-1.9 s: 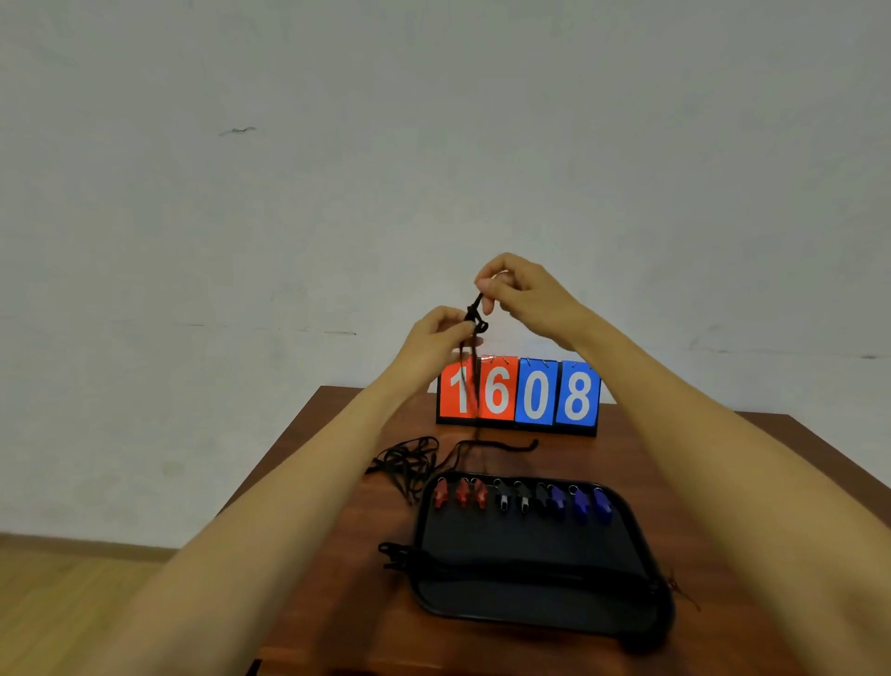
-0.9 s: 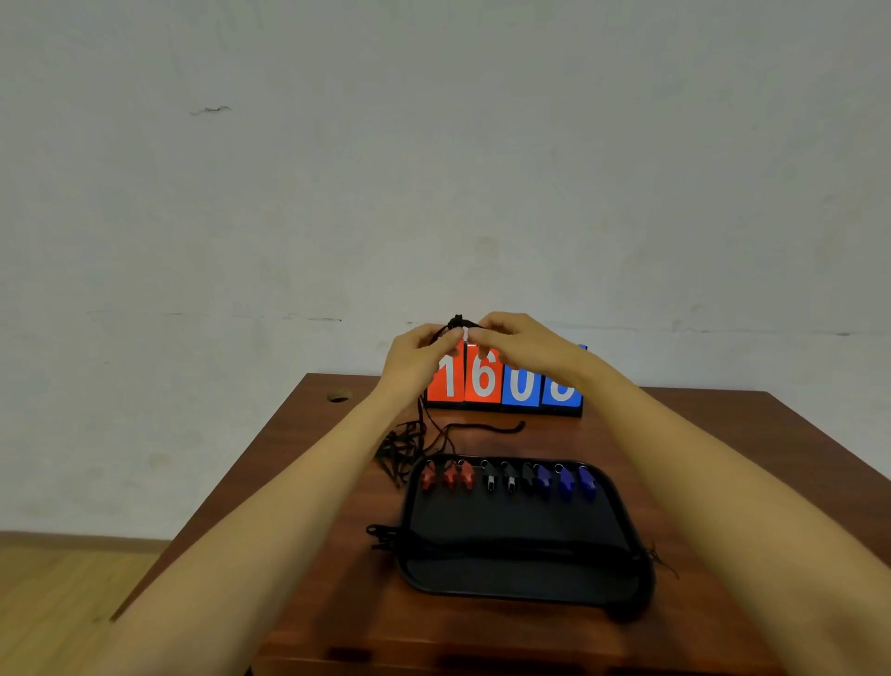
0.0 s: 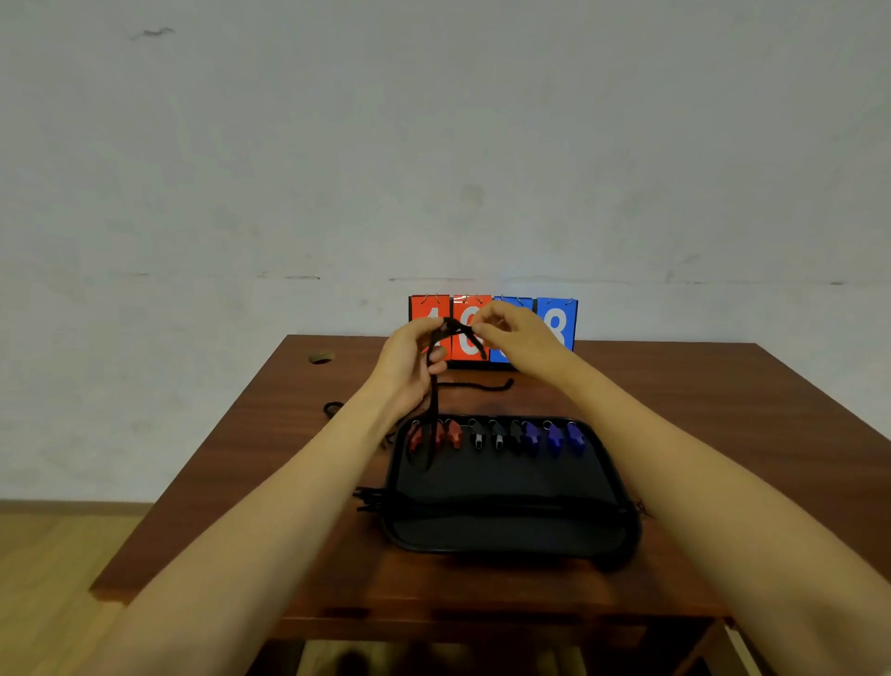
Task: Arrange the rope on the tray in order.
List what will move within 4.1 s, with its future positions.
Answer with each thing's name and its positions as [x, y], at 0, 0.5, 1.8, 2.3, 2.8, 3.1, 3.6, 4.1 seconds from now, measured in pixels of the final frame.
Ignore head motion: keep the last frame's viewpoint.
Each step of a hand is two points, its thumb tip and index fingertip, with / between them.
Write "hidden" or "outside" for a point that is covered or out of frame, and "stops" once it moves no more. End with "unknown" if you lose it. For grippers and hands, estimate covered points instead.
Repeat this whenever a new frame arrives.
black lanyard rope: [434, 348] [429, 354] [466, 373] [493, 320] [505, 452] [503, 485] [506, 496] [500, 500]
left hand: [443, 325]/[451, 329] [423, 320]/[429, 325] [471, 280]/[460, 276] [432, 330]/[437, 350] [389, 454]/[400, 453] [390, 473]/[394, 478] [394, 474]/[396, 473] [429, 490]/[423, 469]
right hand: [475, 322]/[472, 327] [485, 324]/[482, 333] [482, 268]/[473, 266] [590, 291]/[580, 289] [639, 450]/[621, 450] [636, 482]/[630, 494] [636, 488]/[632, 498] [593, 492]/[591, 479]

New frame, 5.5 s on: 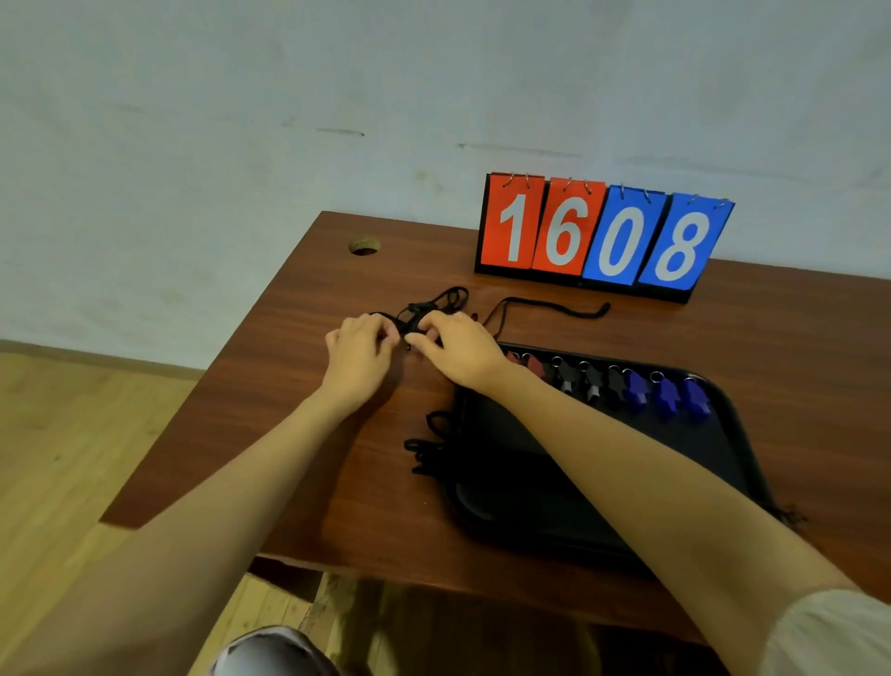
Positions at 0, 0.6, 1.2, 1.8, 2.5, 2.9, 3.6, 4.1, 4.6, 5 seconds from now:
black lanyard rope: [404, 326] [410, 316] [591, 142] [687, 282] [615, 456] [605, 486] [614, 485] hidden hidden hidden
left hand: [388, 332]/[394, 340] [437, 270]/[436, 271] [454, 182]/[456, 199] [498, 256]/[501, 254] [458, 410]/[458, 394] [459, 436]/[457, 438] [494, 458]/[484, 435] [499, 460]/[491, 426] [383, 360]/[383, 346] [400, 366]/[403, 352]
right hand: [411, 331]/[418, 323] [453, 239]/[451, 238] [860, 59]/[831, 73] outside [811, 493]/[806, 514] [792, 515]/[812, 543] [782, 514]/[789, 503] [644, 486]/[641, 457] [478, 360]/[474, 350] [446, 326]/[431, 321]

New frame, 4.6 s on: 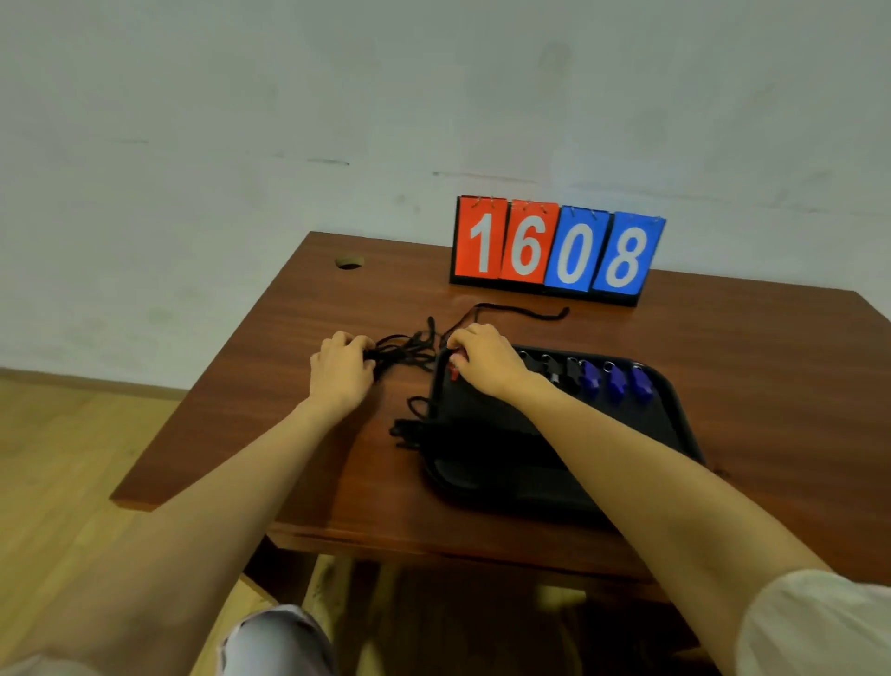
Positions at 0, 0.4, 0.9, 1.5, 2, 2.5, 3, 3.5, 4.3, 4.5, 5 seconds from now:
black lanyard rope: [401, 344] [401, 355] [396, 341] [423, 212] [534, 66] [608, 188] [584, 374] [574, 450] [580, 456] [573, 453] [567, 452]
left hand: [370, 356]/[370, 344] [386, 363]/[388, 352] [385, 350]/[388, 355] [418, 214]/[425, 224] [391, 104]/[406, 102] [423, 181]/[439, 172] [437, 347]/[439, 342] [436, 408]/[440, 409] [471, 433]/[464, 411] [473, 438]/[468, 418] [469, 442]/[467, 419]
right hand: [455, 353]/[451, 346] [427, 328]/[413, 325] [418, 309]/[413, 307] [469, 152]/[464, 153] outside [836, 188]/[817, 208] [775, 387]/[762, 397] [748, 467]/[750, 488] [731, 466]/[722, 447] [707, 465]/[685, 449] [698, 483]/[683, 451]

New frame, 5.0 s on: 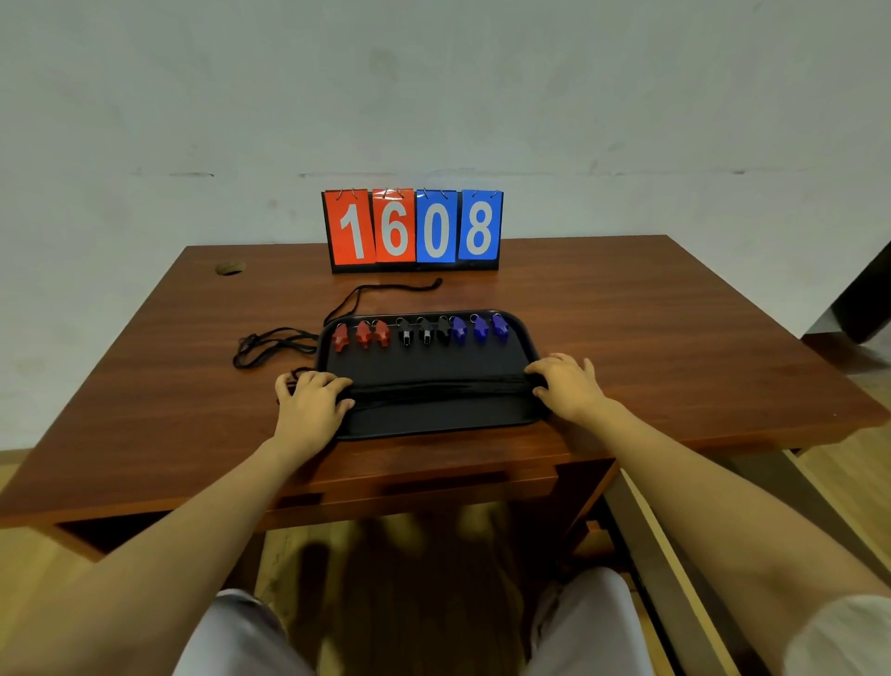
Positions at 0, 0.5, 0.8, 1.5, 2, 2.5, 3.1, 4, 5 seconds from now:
black lanyard rope: [274, 346] [274, 346] [274, 346] [255, 359] [256, 352] [251, 307] [337, 102] [430, 341] [439, 385]
left hand: [350, 394]/[348, 376] [337, 373]/[332, 360] [256, 352]/[249, 337] [236, 353]/[235, 351] [232, 360]/[237, 356] [246, 241]/[263, 261] [228, 163]/[242, 165] [306, 344]/[308, 351] [346, 390]/[341, 369]
right hand: [537, 386]/[526, 366] [423, 373]/[415, 352] [318, 347]/[311, 334] [248, 335]/[253, 336] [252, 290]/[252, 299] [251, 202]/[239, 203] [494, 19]/[482, 15] [575, 321]/[570, 326] [543, 369]/[540, 363]

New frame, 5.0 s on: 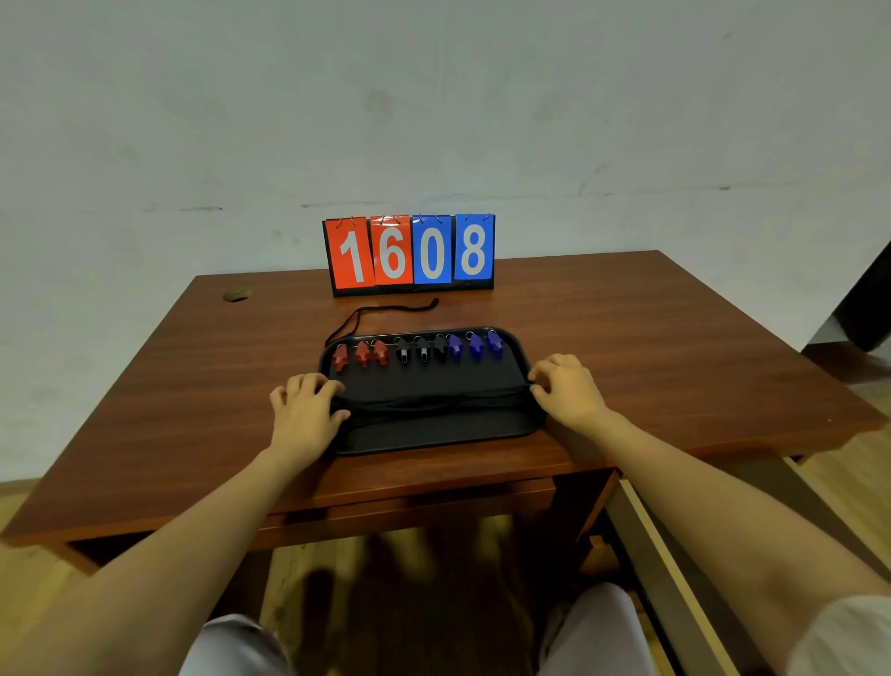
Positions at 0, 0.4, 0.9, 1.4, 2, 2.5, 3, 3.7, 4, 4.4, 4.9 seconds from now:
black lanyard rope: [373, 308] [373, 308] [373, 308] [363, 311] [309, 327] [270, 285] [286, 181] [406, 234] [420, 291] [422, 369] [428, 400]
left hand: [345, 408]/[340, 387] [348, 410]/[350, 395] [311, 343]/[319, 342] [308, 341]/[332, 334] [277, 318]/[272, 324] [263, 243]/[273, 234] [272, 164]/[292, 184] [271, 259]/[307, 242] [306, 302]/[300, 305] [308, 366]/[305, 376] [311, 397]/[313, 391]
right hand: [535, 382]/[533, 376] [500, 398]/[493, 387] [377, 342]/[368, 333] [370, 320]/[352, 324] [295, 329]/[299, 317] [278, 228]/[268, 225] [386, 72]/[398, 87] [557, 181]/[562, 193] [563, 258]/[564, 265] [559, 349]/[556, 358] [553, 383]/[550, 391]

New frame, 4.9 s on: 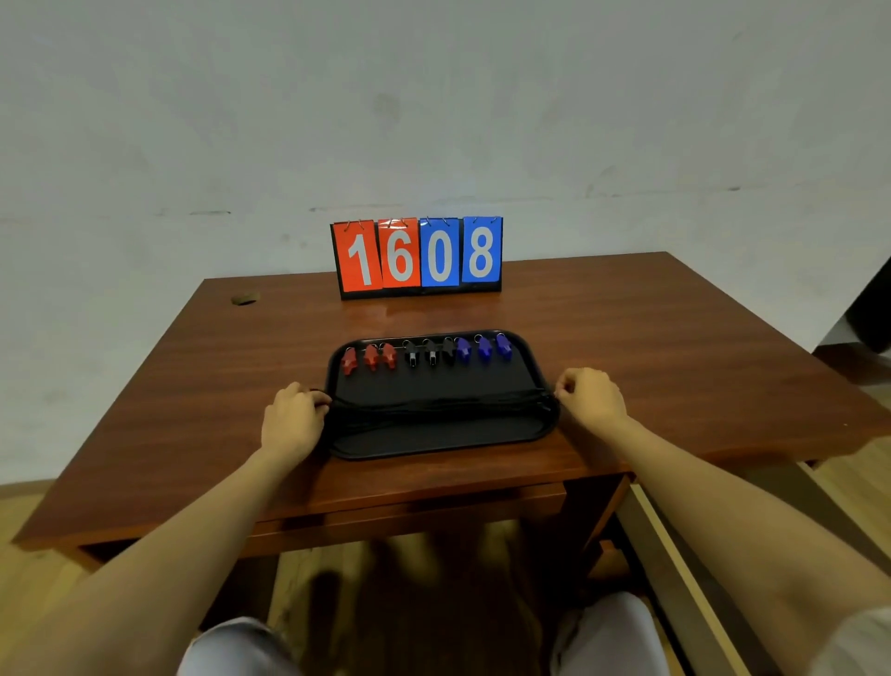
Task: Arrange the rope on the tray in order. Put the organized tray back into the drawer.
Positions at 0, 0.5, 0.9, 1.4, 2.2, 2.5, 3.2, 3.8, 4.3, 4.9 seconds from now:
black rectangular tray: [439, 394] [439, 394] [439, 394] [439, 394] [440, 395] [443, 399] [436, 398] [430, 393] [433, 395] [527, 420]
left hand: [320, 400]/[323, 394] [359, 414]/[353, 381] [356, 422]/[354, 395] [361, 426]/[355, 402] [330, 373]/[330, 369] [344, 368]/[343, 357] [391, 424]/[363, 402] [355, 393]/[349, 368] [358, 383]/[345, 376] [442, 397]/[440, 375]
right hand: [563, 386]/[560, 394] [528, 409]/[510, 371] [547, 407]/[523, 380] [539, 413]/[524, 384] [533, 362]/[531, 345] [542, 373]/[545, 347] [540, 408]/[558, 384] [509, 359]/[513, 358] [496, 360]/[497, 362] [609, 398]/[601, 400]

